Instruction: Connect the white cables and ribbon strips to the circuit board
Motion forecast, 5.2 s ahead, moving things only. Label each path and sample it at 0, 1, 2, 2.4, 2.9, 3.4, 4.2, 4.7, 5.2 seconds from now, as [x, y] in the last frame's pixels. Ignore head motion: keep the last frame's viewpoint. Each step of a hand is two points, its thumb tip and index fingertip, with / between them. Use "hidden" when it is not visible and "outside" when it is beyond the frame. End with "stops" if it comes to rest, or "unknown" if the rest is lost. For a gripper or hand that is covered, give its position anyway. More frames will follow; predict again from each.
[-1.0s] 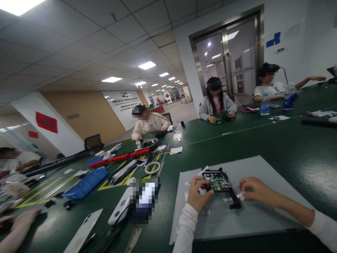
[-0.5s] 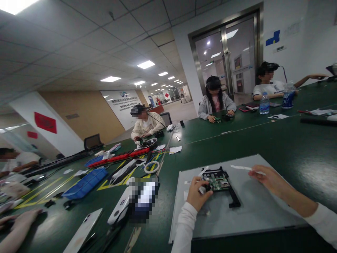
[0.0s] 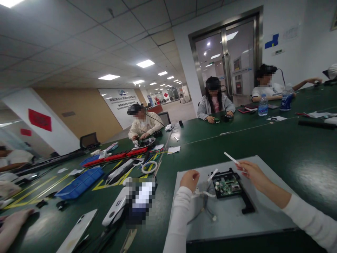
long white ribbon strip: [234, 160] [230, 162] [230, 162] [230, 162] [229, 162] [228, 162] [222, 173] [228, 165] [224, 172]
short white ribbon strip: [213, 175] [214, 174] [215, 174] [214, 174] [214, 174] [206, 179] [196, 172] [194, 181] [196, 180]
left hand: [199, 176]/[200, 175] [207, 183]/[212, 182] [208, 184]/[213, 181] [209, 185]/[213, 182] [209, 184]/[213, 181] [209, 180]/[214, 176] [193, 176]/[193, 175] [190, 186]/[190, 185] [202, 197]/[210, 192]
right hand: [239, 165]/[237, 165] [236, 171]/[236, 170] [237, 172]/[236, 171] [236, 172]/[236, 171] [237, 172]/[236, 171] [236, 172]/[235, 172] [231, 179]/[231, 180] [235, 173]/[235, 175] [232, 177]/[234, 179]

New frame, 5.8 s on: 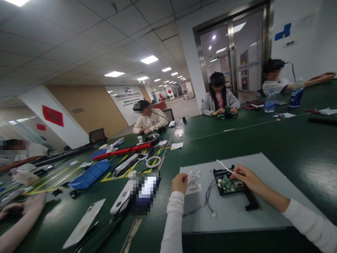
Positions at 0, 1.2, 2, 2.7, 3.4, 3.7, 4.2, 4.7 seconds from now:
long white ribbon strip: [226, 168] [210, 181] [212, 192] [209, 193] [210, 195] [210, 195] [209, 193] [211, 195]
left hand: [185, 180]/[188, 178] [203, 177]/[202, 174] [199, 182]/[200, 178] [200, 184]/[201, 179] [202, 186]/[201, 185] [201, 185]/[200, 185] [202, 186]/[201, 185] [204, 188]/[201, 185]
right hand: [234, 174]/[235, 175] [224, 186]/[222, 187] [221, 201]/[215, 200] [220, 202]/[219, 206] [223, 209]/[222, 210] [224, 210]/[223, 212] [219, 206]/[212, 198] [222, 209]/[220, 209]

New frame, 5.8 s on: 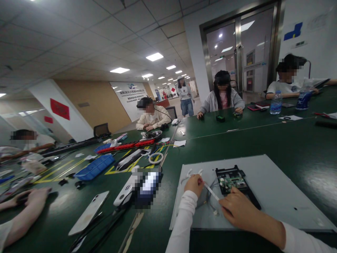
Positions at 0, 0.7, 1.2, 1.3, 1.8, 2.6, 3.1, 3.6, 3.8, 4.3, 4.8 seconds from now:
short white ribbon strip: [201, 172] [201, 172] [201, 172] [201, 172] [198, 175] [215, 166] [218, 164] [218, 169] stops
left hand: [202, 184]/[202, 183] [200, 183]/[202, 182] [197, 181]/[200, 179] [194, 179]/[197, 177] [192, 180]/[192, 178] [209, 173]/[210, 172] [212, 168]/[215, 166] [212, 173]/[213, 171] [212, 175]/[213, 173] [213, 176]/[213, 173] [212, 177]/[215, 176]
right hand: [224, 208]/[224, 210] [224, 207]/[226, 212] [224, 207]/[226, 211] [224, 207]/[226, 212] [224, 208]/[226, 212] [232, 175]/[226, 163] [224, 158]/[223, 157] [224, 165]/[221, 165] [223, 165]/[220, 166] [224, 165]/[220, 165] [223, 166]/[220, 168]

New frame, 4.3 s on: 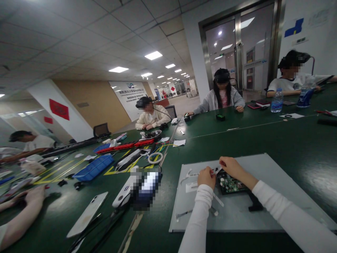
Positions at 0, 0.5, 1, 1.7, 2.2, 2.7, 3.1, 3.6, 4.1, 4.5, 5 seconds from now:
white ribbon strip: [187, 177] [187, 177] [187, 177] [187, 177] [187, 177] [187, 177] [192, 175] [193, 174] [229, 176] [249, 189] [252, 193]
left hand: [213, 176]/[213, 173] [212, 177]/[215, 176] [210, 178]/[217, 177] [210, 178]/[217, 176] [209, 178]/[216, 176] [210, 177]/[216, 178] [185, 174]/[186, 171] [184, 175]/[186, 175] [231, 180]/[233, 180] [240, 192]/[245, 191] [242, 195]/[250, 196]
right hand: [224, 165]/[220, 165] [223, 166]/[221, 168] [225, 167]/[223, 170] [226, 168]/[222, 170] [227, 167]/[223, 170] [228, 167]/[223, 170] [229, 164]/[225, 165] [233, 163]/[228, 164] [234, 178]/[230, 176] [253, 189]/[248, 188] [260, 191]/[256, 190]

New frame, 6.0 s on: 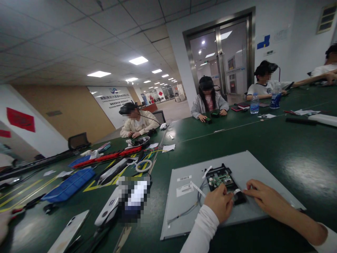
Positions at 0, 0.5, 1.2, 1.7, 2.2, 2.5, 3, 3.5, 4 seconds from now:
left hand: [233, 203]/[235, 197] [234, 204]/[232, 200] [226, 201]/[227, 192] [229, 204]/[228, 201] [237, 210]/[235, 194] [235, 206]/[233, 196] [227, 203]/[225, 203] [206, 190]/[208, 189] [180, 207]/[178, 196]
right hand: [255, 195]/[243, 195] [254, 195]/[243, 195] [255, 196]/[243, 194] [256, 194]/[247, 196] [255, 195]/[241, 193] [256, 195]/[243, 194] [259, 191]/[250, 190] [257, 195]/[247, 195] [260, 202]/[250, 186]

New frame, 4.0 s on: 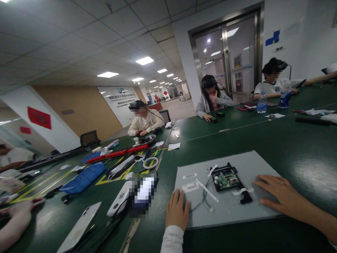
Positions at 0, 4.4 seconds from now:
circuit board with black bracket and wires: [226, 179] [250, 144]
short white ribbon strip: [212, 171] [238, 133]
white ribbon strip: [243, 190] [262, 161]
right hand: [266, 200]/[256, 184] [262, 149]/[260, 148]

